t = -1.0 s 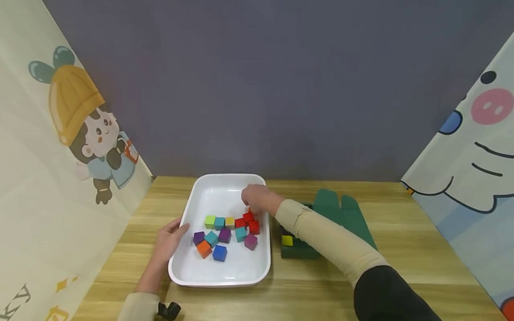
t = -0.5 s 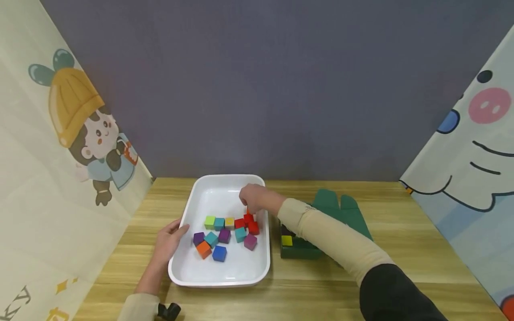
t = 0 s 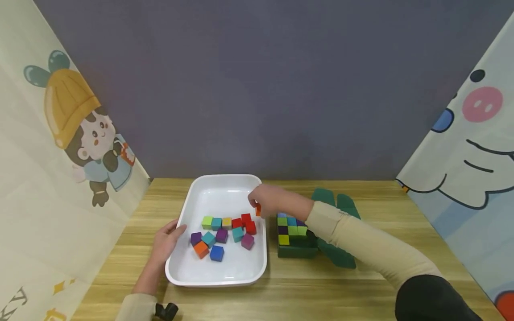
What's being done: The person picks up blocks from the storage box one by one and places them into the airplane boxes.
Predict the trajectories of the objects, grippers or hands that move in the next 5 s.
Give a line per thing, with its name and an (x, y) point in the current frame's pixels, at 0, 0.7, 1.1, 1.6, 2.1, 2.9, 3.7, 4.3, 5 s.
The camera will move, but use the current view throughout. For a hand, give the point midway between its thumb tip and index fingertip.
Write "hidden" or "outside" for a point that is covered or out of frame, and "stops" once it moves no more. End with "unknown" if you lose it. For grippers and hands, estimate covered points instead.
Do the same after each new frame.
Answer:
orange cube: (259, 210) (293, 230) (294, 234) (293, 237) stops
lime green cube: (207, 222) (207, 222) (207, 222) (207, 222) (207, 222) (207, 222) (204, 224) (210, 214) (290, 223)
right hand: (260, 215) (297, 232) (296, 237) (297, 241) (296, 242) (264, 228) (203, 224) (210, 216) (290, 226)

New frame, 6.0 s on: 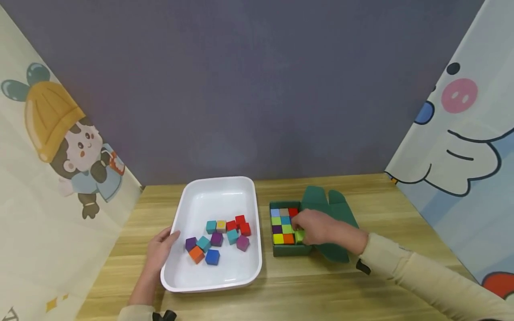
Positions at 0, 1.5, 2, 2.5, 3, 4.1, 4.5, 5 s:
teal cube: (211, 226) (211, 226) (211, 226) (211, 226) (208, 228) (270, 203) (277, 203) (276, 207)
right hand: (303, 240) (299, 239) (272, 231) (211, 229) (209, 229) (271, 204) (278, 204) (278, 209)

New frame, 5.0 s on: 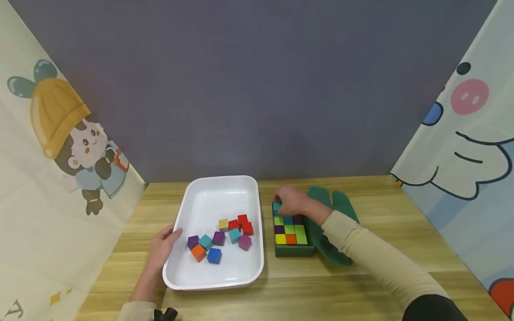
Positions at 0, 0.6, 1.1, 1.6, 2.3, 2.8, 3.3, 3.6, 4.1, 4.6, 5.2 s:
yellow cube: (224, 225) (224, 225) (224, 225) (224, 225) (220, 224) (218, 223) (251, 205) (276, 202) (287, 205) stops
right hand: (279, 209) (278, 211) (258, 208) (220, 223) (222, 229) (219, 227) (249, 209) (276, 206) (288, 210) stops

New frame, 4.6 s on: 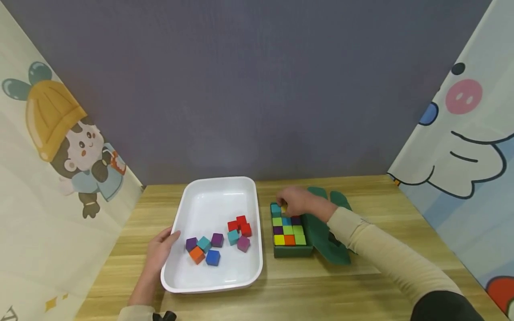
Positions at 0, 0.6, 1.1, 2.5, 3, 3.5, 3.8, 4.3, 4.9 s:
purple cube: (218, 240) (218, 240) (218, 240) hidden (278, 206) (298, 203) (296, 204) stops
right hand: (285, 213) (285, 213) (233, 218) (218, 232) (278, 209) (299, 205) (297, 206) (294, 208) (294, 211)

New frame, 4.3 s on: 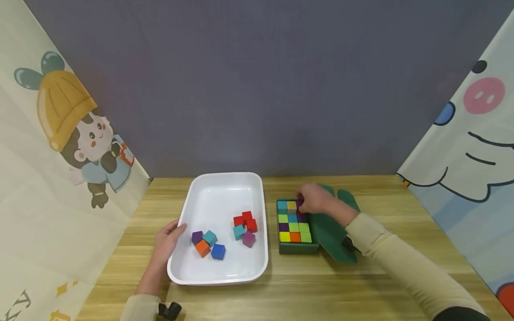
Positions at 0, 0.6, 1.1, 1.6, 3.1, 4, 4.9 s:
teal cube: (210, 238) (210, 238) (210, 238) (210, 238) (249, 209) (284, 210) (283, 213)
right hand: (300, 206) (300, 209) (261, 209) (214, 238) (250, 213) (286, 212) (286, 218)

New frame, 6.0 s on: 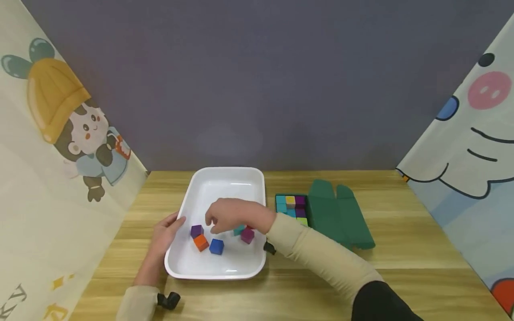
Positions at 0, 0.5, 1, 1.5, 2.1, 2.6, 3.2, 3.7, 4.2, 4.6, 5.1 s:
dark purple cube: (197, 231) (193, 230) (200, 219) (255, 202) (295, 202) (294, 206) stops
right hand: (211, 231) (196, 233) (202, 225) (254, 208) (295, 205) (295, 209) (294, 213) (293, 212) (257, 231) (206, 253) (201, 250)

